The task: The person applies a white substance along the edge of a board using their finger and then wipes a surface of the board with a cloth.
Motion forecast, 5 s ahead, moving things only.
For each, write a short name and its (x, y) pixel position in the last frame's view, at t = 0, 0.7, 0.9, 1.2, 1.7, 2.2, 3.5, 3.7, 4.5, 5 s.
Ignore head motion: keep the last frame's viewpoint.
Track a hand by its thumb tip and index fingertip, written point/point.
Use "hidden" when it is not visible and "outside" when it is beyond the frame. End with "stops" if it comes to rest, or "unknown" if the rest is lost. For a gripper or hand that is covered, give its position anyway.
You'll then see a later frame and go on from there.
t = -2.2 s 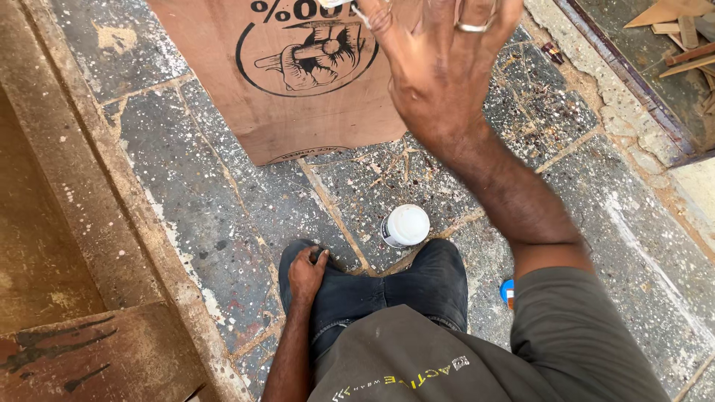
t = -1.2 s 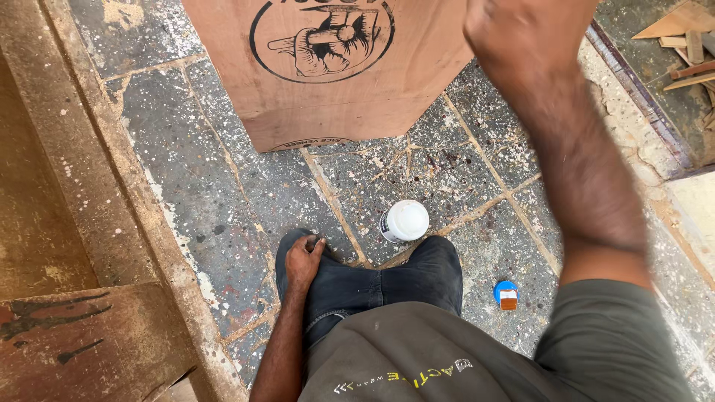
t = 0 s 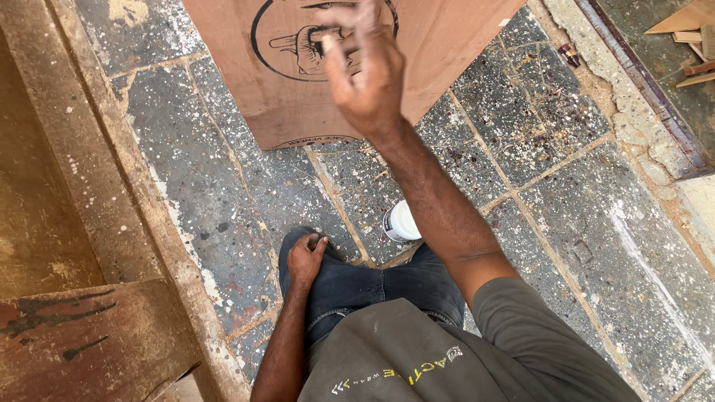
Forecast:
right hand: (330, 40)/(329, 2) (337, 53)/(366, 1) (330, 42)/outside (342, 54)/outside (331, 52)/(350, 7) (334, 60)/(354, 5) outside (380, 1)/outside outside (341, 38)/outside

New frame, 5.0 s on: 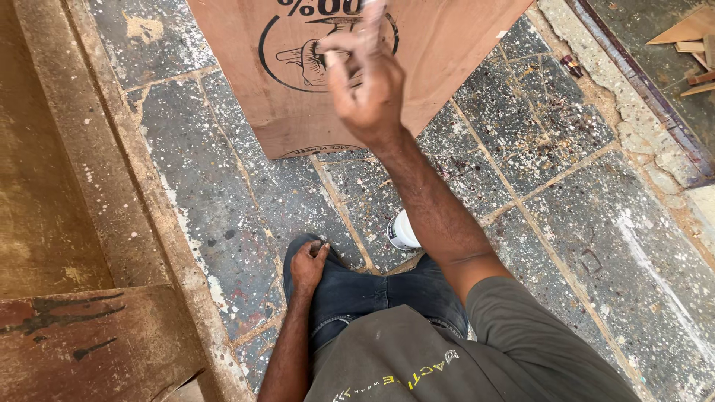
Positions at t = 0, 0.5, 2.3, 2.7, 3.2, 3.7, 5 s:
right hand: (329, 54)/(334, 19) (328, 52)/(332, 14) outside (358, 83)/(365, 19) (423, 1)/outside (331, 66)/(319, 41) (317, 84)/(313, 78)

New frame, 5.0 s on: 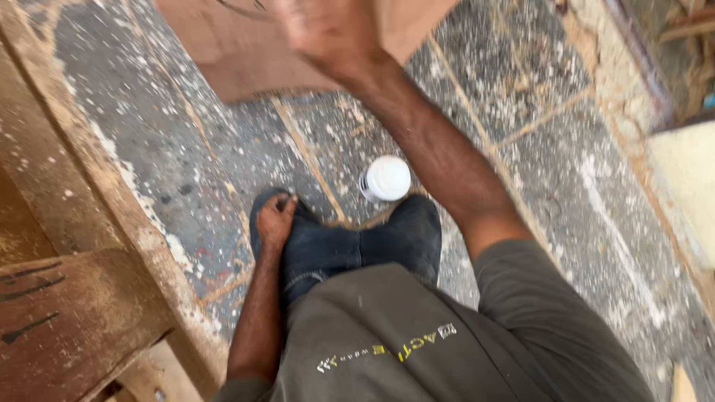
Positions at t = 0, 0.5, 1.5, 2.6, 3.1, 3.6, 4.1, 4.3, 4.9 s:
blue lid with brown glue spreader: (483, 252) (483, 252) (483, 252) (487, 235) (377, 179) (364, 180) (365, 182) (370, 184) (386, 180)
left hand: (295, 199)/(284, 198) (300, 206)/(290, 203) (294, 208)/(284, 206) (283, 215)/(274, 211) (274, 210)/(264, 208) (272, 213)/(261, 211) (288, 210)/(280, 205) (325, 190)/(323, 188) (352, 187)/(349, 187)
right hand: (284, 9)/outside (402, 202)/(395, 179) (401, 210)/(397, 190) (460, 244)/(499, 231) (359, 201)/(381, 161) (352, 203)/(377, 162) (355, 202)/(378, 162) (373, 187)/(395, 167) (378, 190)/(393, 177)

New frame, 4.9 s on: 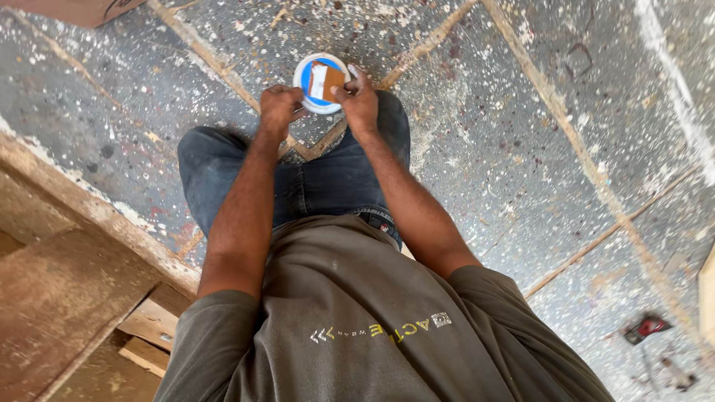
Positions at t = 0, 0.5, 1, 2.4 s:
white plastic glue jar: (322, 85) (411, 64) (499, 119) (438, 138)
blue lid with brown glue spreader: (324, 83) (437, 63) (525, 122) (470, 132)
left hand: (302, 93)/(300, 92) (386, 73)/(382, 74) (486, 118)/(473, 115) unknown
right hand: (335, 89)/(352, 64) (423, 82)/(451, 63) (515, 128)/(552, 123) outside

